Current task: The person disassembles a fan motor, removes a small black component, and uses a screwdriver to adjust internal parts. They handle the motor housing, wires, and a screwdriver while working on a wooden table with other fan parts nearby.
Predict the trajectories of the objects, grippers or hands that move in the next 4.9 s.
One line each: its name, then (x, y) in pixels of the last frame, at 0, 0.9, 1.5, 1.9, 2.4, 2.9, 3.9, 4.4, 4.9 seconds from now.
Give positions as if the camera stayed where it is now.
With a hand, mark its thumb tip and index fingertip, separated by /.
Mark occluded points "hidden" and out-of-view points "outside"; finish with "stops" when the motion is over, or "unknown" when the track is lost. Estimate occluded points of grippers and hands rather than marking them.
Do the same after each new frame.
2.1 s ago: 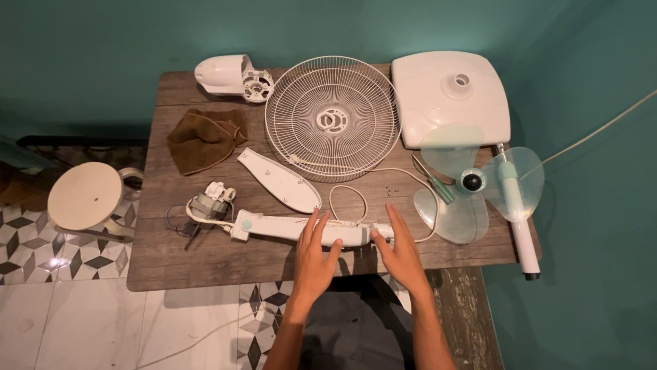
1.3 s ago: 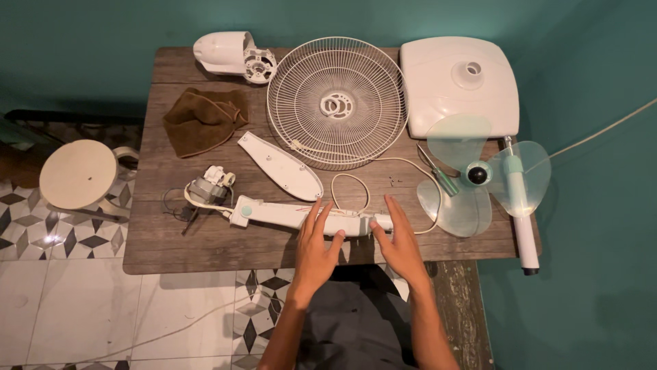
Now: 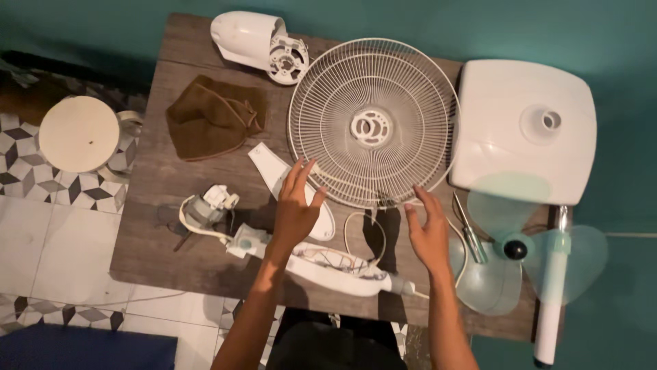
fan motor with attached white neck housing: (207, 211) (207, 211) (207, 211) (207, 211) (207, 211) (207, 211) (207, 211) (223, 226) (224, 220)
small metal screw: hidden (325, 51) (312, 67) (314, 63) (328, 98) (359, 130) (348, 268) (344, 267) (341, 252)
left hand: (323, 191)/(312, 161) (318, 121)/(306, 99) (322, 120)/(308, 101) (319, 122)/(306, 103) (319, 107)/(311, 96) (357, 134)/(352, 121) (235, 223)/(190, 202) (242, 226)/(207, 197) (247, 217)/(213, 191)
right hand: (409, 205)/(415, 186) (332, 56)/(332, 52) (317, 77)/(315, 75) (318, 67)/(316, 62) (335, 94)/(331, 91) (365, 138)/(366, 126) (351, 274)/(350, 263) (345, 272)/(345, 262) (346, 256)/(347, 248)

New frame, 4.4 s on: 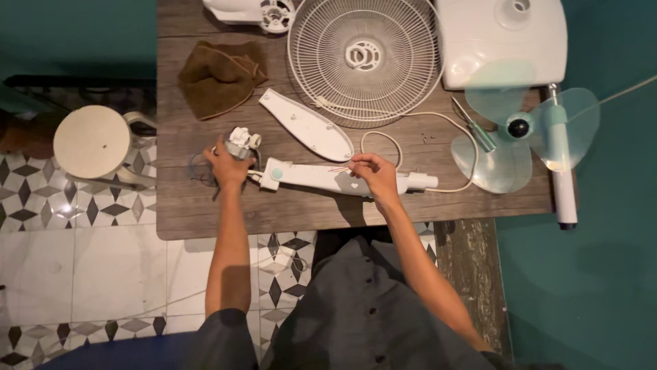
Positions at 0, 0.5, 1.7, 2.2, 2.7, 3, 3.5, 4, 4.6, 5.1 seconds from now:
fan motor with attached white neck housing: (239, 148) (242, 136) (284, 86) (313, 127) (328, 144) (321, 133) (308, 149) (305, 159) (263, 128) (262, 117)
small black capacitor with wires: hidden hidden hidden hidden hidden hidden (285, 82) outside (296, 30) (319, 92)
left hand: (255, 160)/(219, 136) (259, 148)/(226, 124) (301, 99)/(264, 60) (329, 140)/(307, 133) (337, 164)/(324, 176) (325, 153)/(314, 166) (320, 163)/(317, 174) (325, 169)/(310, 178) (297, 134)/(205, 123) (282, 132)/(226, 101)
right hand: (353, 167)/(352, 161) (351, 161)/(352, 156) (380, 142)/(380, 138) (384, 93)/(364, 89) (307, 40)/(311, 80) (314, 82)/(311, 100) (301, 73)/(299, 85) outside (305, 43)/(316, 30) (324, 99)/(331, 96)

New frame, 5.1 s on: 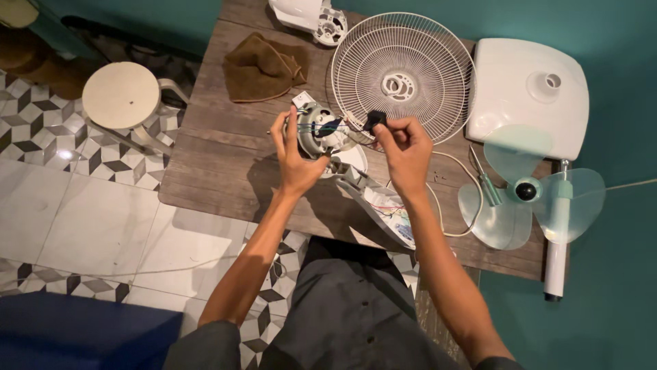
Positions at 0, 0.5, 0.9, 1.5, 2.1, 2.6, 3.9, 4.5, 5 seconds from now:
fan motor with attached white neck housing: (321, 131) (309, 141) (307, 145) (293, 162) (288, 166) (287, 168) (291, 171) (294, 171) (297, 168)
small black capacitor with wires: (376, 121) (358, 143) (356, 151) (330, 161) (316, 160) (310, 158) (317, 163) stops
left hand: (327, 149)/(291, 109) (318, 158)/(280, 121) (317, 161)/(279, 128) (303, 174)/(264, 149) (297, 176)/(262, 155) (298, 179)/(269, 162) (301, 184)/(274, 165) (304, 183)/(275, 165) (311, 180)/(281, 147)
right hand: (379, 128)/(385, 127) (359, 152)/(365, 148) (357, 161)/(362, 153) (332, 168)/(337, 165) (321, 157)/(324, 164) (314, 155)/(319, 164) (314, 173)/(317, 161) stops

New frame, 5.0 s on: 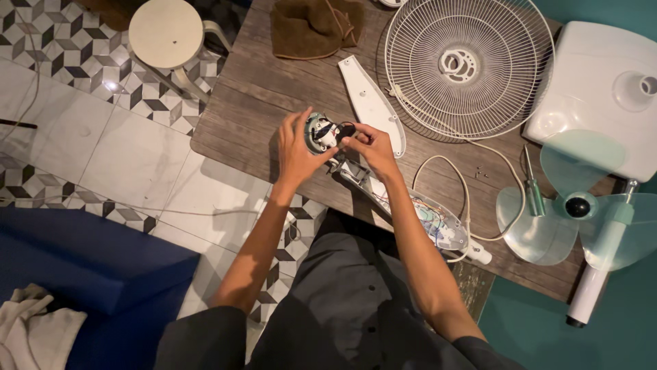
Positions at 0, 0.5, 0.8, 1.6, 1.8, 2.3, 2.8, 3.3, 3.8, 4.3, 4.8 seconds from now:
small black capacitor with wires: (347, 132) (345, 133) (343, 135) (345, 136) (347, 137) (350, 138) (353, 140) (358, 141) (362, 145) (363, 154) (365, 165)
left hand: (336, 150)/(309, 109) (333, 144)/(335, 115) (325, 135)/(331, 122) (310, 133)/(319, 122) (312, 129)/(315, 120) (313, 133)/(318, 128) (302, 133)/(310, 131) (313, 135)/(312, 132) (320, 140)/(313, 134) (321, 146)/(323, 134) (336, 152)/(328, 130)
right hand: (344, 142)/(345, 127) (344, 146)/(344, 127) (343, 149)/(342, 128) (346, 148)/(342, 129) (349, 141)/(343, 131) (356, 137)/(348, 134) (357, 133)/(351, 141) (361, 125)/(357, 144) (365, 130)/(360, 150) (363, 141)/(359, 159) (367, 152)/(360, 174)

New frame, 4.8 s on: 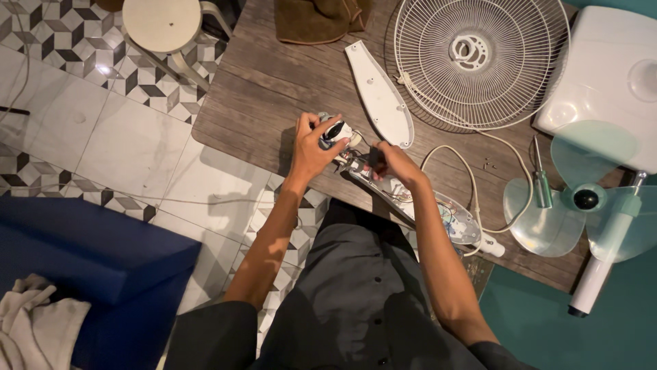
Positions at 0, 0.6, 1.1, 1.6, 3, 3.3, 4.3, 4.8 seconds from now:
small black capacitor with wires: (375, 155) (370, 143) (364, 134) (355, 128) (360, 129) (370, 124) (367, 121) (370, 142)
left hand: (346, 142)/(338, 119) (349, 144)/(342, 123) (347, 146)/(341, 124) (346, 132)/(337, 126) (345, 152)/(336, 126) (340, 154)/(337, 127) (342, 154)/(336, 129) (340, 162)/(340, 136)
right hand: (377, 142)/(369, 164) (380, 126)/(370, 151) (368, 132)/(368, 153) (360, 122)/(367, 138) (365, 130)/(362, 128) (374, 129)/(369, 123) (374, 122)/(369, 121) (379, 143)/(376, 143)

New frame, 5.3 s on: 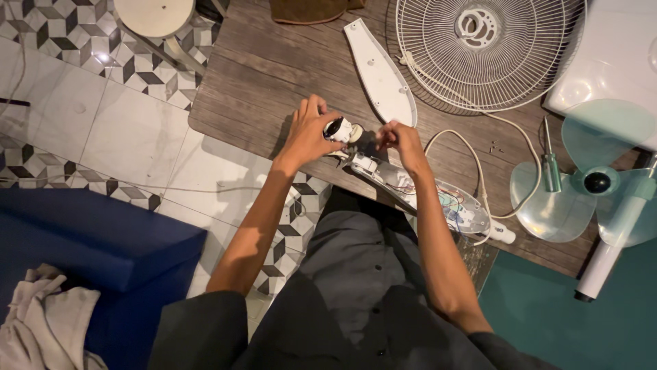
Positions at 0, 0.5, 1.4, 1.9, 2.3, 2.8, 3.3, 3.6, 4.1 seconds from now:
fan motor with attached white neck housing: (341, 132) (342, 132) (344, 127) (342, 110) (342, 112) (343, 110) (344, 109) (344, 110) (341, 114)
small black capacitor with wires: (370, 141) (365, 137) (367, 135) (364, 111) (371, 116) (374, 117) (382, 125) (381, 122) (375, 124)
left hand: (340, 149)/(340, 122) (340, 146)/(339, 120) (349, 144)/(344, 114) (339, 121)/(344, 98) (337, 124)/(347, 101) (351, 132)/(348, 102) (350, 116)/(350, 102) (350, 119)/(351, 104) (347, 124)/(343, 109)
right hand: (395, 123)/(385, 136) (362, 126)/(352, 127) (365, 128)/(358, 128) (361, 126)/(361, 95) (364, 125)/(368, 112) (377, 111)/(382, 119) (380, 112)/(384, 130) (380, 112)/(388, 132) (376, 115)/(380, 135)

